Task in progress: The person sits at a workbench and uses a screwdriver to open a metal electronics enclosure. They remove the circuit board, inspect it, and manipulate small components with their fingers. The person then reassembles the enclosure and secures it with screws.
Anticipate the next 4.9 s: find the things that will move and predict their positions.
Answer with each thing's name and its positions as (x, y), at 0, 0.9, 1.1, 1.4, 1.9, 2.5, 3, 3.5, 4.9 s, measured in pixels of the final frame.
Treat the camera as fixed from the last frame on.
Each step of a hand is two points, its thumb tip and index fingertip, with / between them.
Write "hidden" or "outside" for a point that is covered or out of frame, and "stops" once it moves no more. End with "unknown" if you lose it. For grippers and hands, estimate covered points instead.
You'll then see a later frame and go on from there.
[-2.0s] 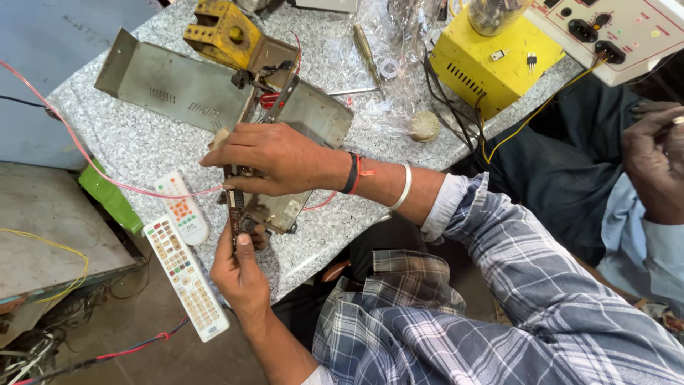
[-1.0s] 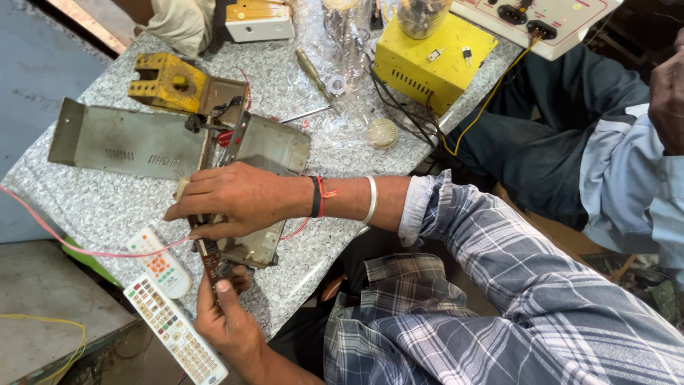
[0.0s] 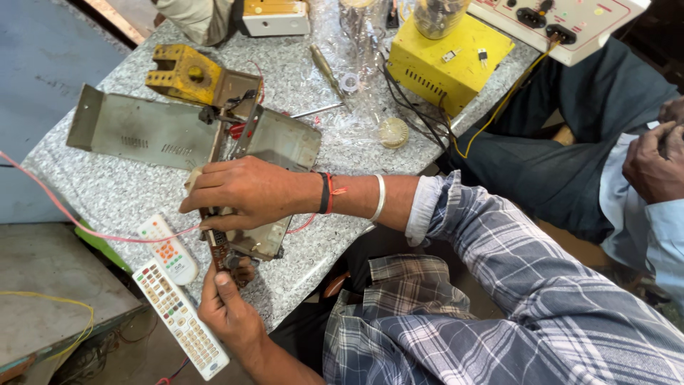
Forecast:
left hand: (220, 272)/(227, 251) (222, 270)/(230, 248) (226, 268)/(230, 245) (232, 260)/(228, 240) (228, 253)/(230, 230) (229, 256)/(229, 234) (228, 256)/(231, 234) (222, 260)/(227, 235) (215, 271)/(222, 243)
right hand: (205, 229)/(186, 210) (206, 228)/(187, 209) (208, 226)/(191, 208) (211, 224)/(189, 205) (210, 217)/(183, 200) (213, 216)/(182, 198) (207, 195)/(172, 187) (216, 189)/(175, 187) (217, 219)/(157, 187)

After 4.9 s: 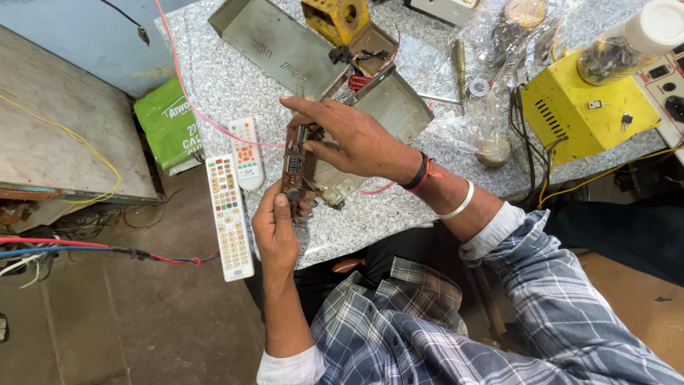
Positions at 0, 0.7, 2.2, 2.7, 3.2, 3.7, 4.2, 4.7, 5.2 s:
right hand: (308, 151)/(286, 96) (306, 146)/(292, 103) (306, 145)/(291, 114) (303, 145)/(286, 117) (302, 144)/(286, 117) (307, 148)/(292, 122) (301, 153)/(287, 126) (304, 151)/(288, 125) (310, 146)/(295, 119)

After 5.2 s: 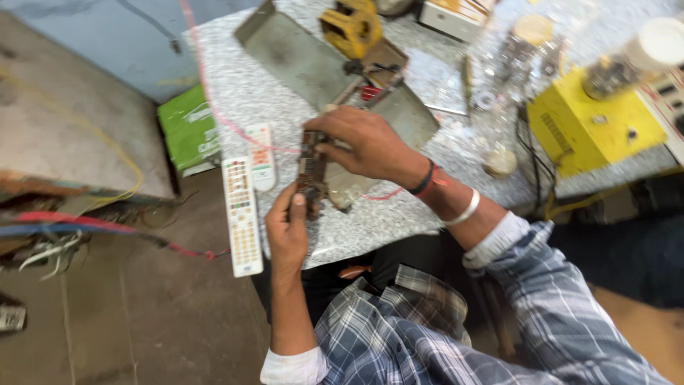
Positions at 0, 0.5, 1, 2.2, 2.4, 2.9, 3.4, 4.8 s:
brown circuit board with digital display: (312, 168) (305, 160) (306, 166) (308, 151) (307, 150) (310, 149) (312, 150) (319, 149)
left hand: (301, 193)/(306, 177) (301, 174)/(306, 156) (301, 177)/(303, 155) (308, 184)/(285, 153) (306, 186)/(287, 157) (308, 186)/(293, 157) (303, 189)/(297, 167) (306, 181)/(278, 150)
right hand: (321, 152)/(308, 126) (310, 141)/(295, 114) (301, 149)/(285, 116) (327, 124)/(318, 94) (328, 124)/(320, 97) (328, 123)/(319, 96) (330, 129)/(321, 105) (331, 121)/(322, 94)

